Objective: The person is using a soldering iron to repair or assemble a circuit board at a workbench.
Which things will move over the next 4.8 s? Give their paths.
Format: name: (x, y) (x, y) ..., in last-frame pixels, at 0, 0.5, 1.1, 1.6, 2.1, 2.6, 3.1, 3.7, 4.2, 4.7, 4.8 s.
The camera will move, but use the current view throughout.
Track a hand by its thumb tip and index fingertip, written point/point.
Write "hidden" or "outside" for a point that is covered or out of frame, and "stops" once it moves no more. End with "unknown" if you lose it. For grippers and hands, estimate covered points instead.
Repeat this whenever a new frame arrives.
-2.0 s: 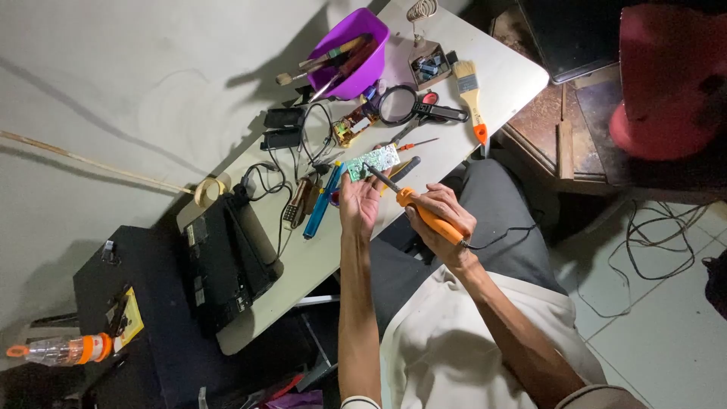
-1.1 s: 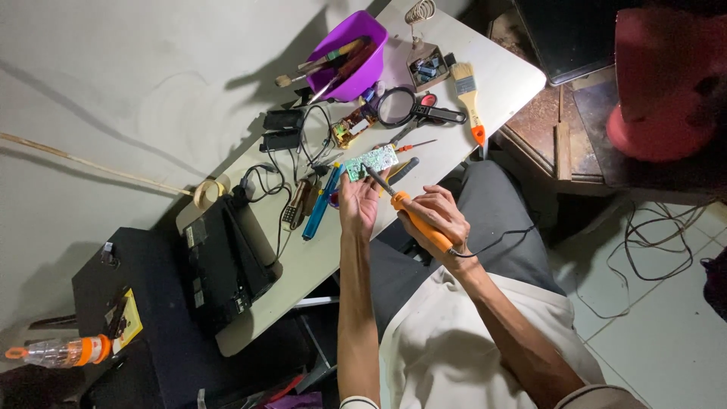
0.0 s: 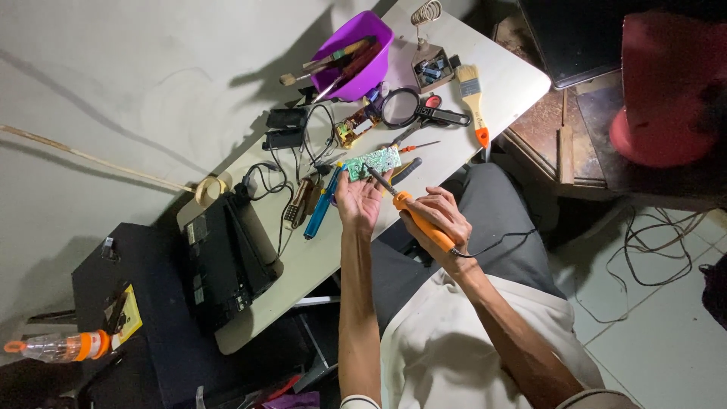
left hand: (343, 171)/(371, 167) (342, 167)/(372, 165) (347, 172)/(366, 164) (341, 166)/(370, 164) (342, 165)/(372, 164) (342, 166)/(371, 164) (344, 165)/(372, 168) (350, 166)/(368, 160) (345, 160)/(365, 156) (348, 158)/(362, 157) (347, 157)/(358, 153)
right hand: (407, 223)/(407, 204) (408, 223)/(406, 206) (413, 205)/(419, 195) (408, 208)/(413, 197) (407, 209)/(412, 197) (407, 209)/(411, 199) (405, 214)/(408, 201) (406, 219)/(408, 199) (404, 212)/(408, 197) stops

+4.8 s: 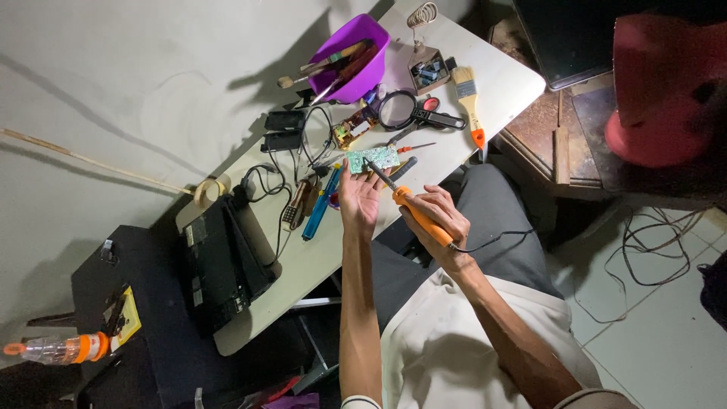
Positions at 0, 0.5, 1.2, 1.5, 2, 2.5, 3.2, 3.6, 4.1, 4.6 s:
orange soldering iron: (413, 208) (411, 208) (431, 192) (433, 204) (422, 211) (419, 211) (418, 213) (414, 216) stops
left hand: (345, 159)/(356, 155) (342, 156)/(350, 151) (348, 173)/(354, 153) (348, 167)/(355, 155) (354, 166)/(357, 158) (353, 167)/(356, 158) (350, 166)/(357, 148) (351, 167)/(355, 153) (360, 165)/(358, 159) (363, 171)/(357, 168)
right hand: (403, 214)/(406, 198) (401, 216)/(405, 199) (416, 194)/(427, 182) (421, 200)/(427, 192) (409, 210)/(416, 201) (407, 213)/(415, 203) (405, 217)/(411, 204) (403, 220)/(407, 207) stops

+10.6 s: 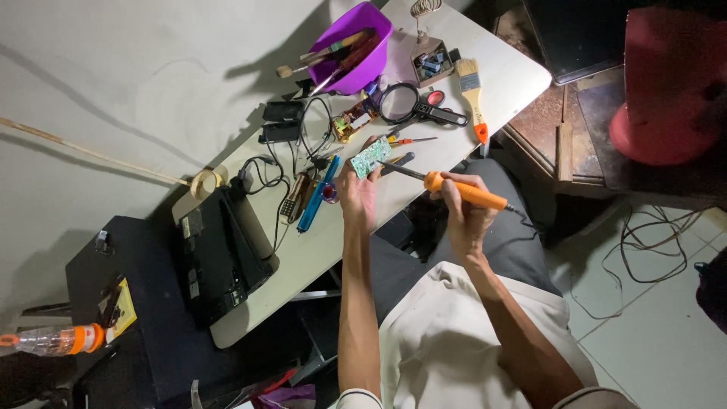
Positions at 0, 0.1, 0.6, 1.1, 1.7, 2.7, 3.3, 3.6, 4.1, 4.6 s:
orange soldering iron: (448, 185) (453, 185) (436, 194) (428, 195) (429, 198) (420, 205) (422, 204) (417, 207) stops
right hand: (444, 178)/(442, 171) (452, 176)/(449, 171) (428, 187)/(430, 179) (421, 192)/(424, 182) (421, 192)/(424, 180) (407, 206)/(413, 197) (408, 204)/(414, 195) (408, 212)/(411, 201) (407, 217)/(408, 203) (409, 218)/(408, 202)

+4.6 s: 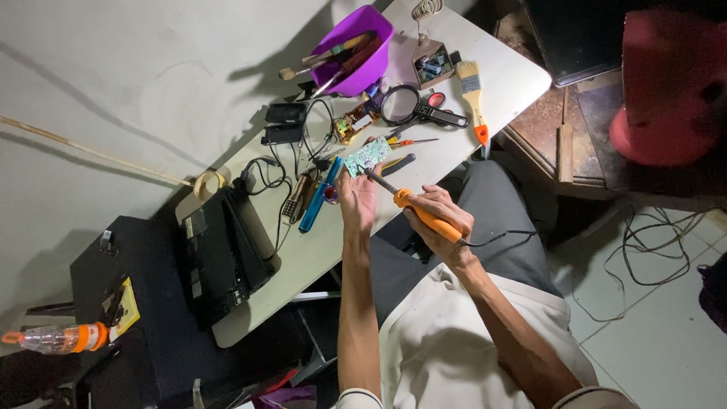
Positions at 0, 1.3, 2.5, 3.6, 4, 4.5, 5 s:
right hand: (410, 217)/(408, 201) (411, 197)/(411, 186) stops

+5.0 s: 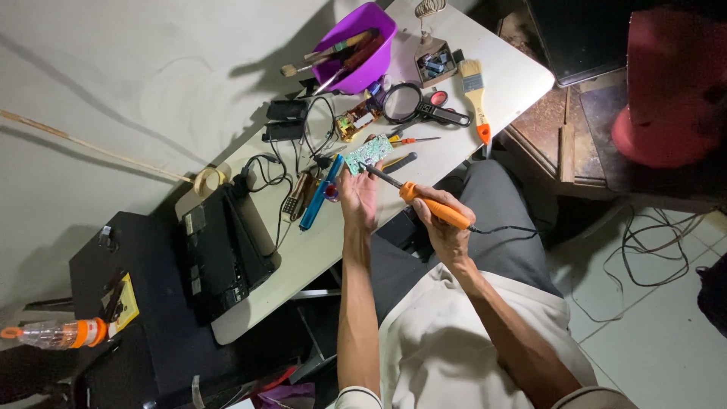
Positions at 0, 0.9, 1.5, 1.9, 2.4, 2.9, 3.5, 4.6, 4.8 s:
left hand: (349, 166)/(353, 147) (349, 166)/(351, 147) (348, 162)/(353, 144) (348, 162)/(352, 144) (348, 161)/(351, 145) (349, 162)/(351, 144) (354, 162)/(353, 147) (351, 164)/(353, 165) (350, 161)/(351, 169)

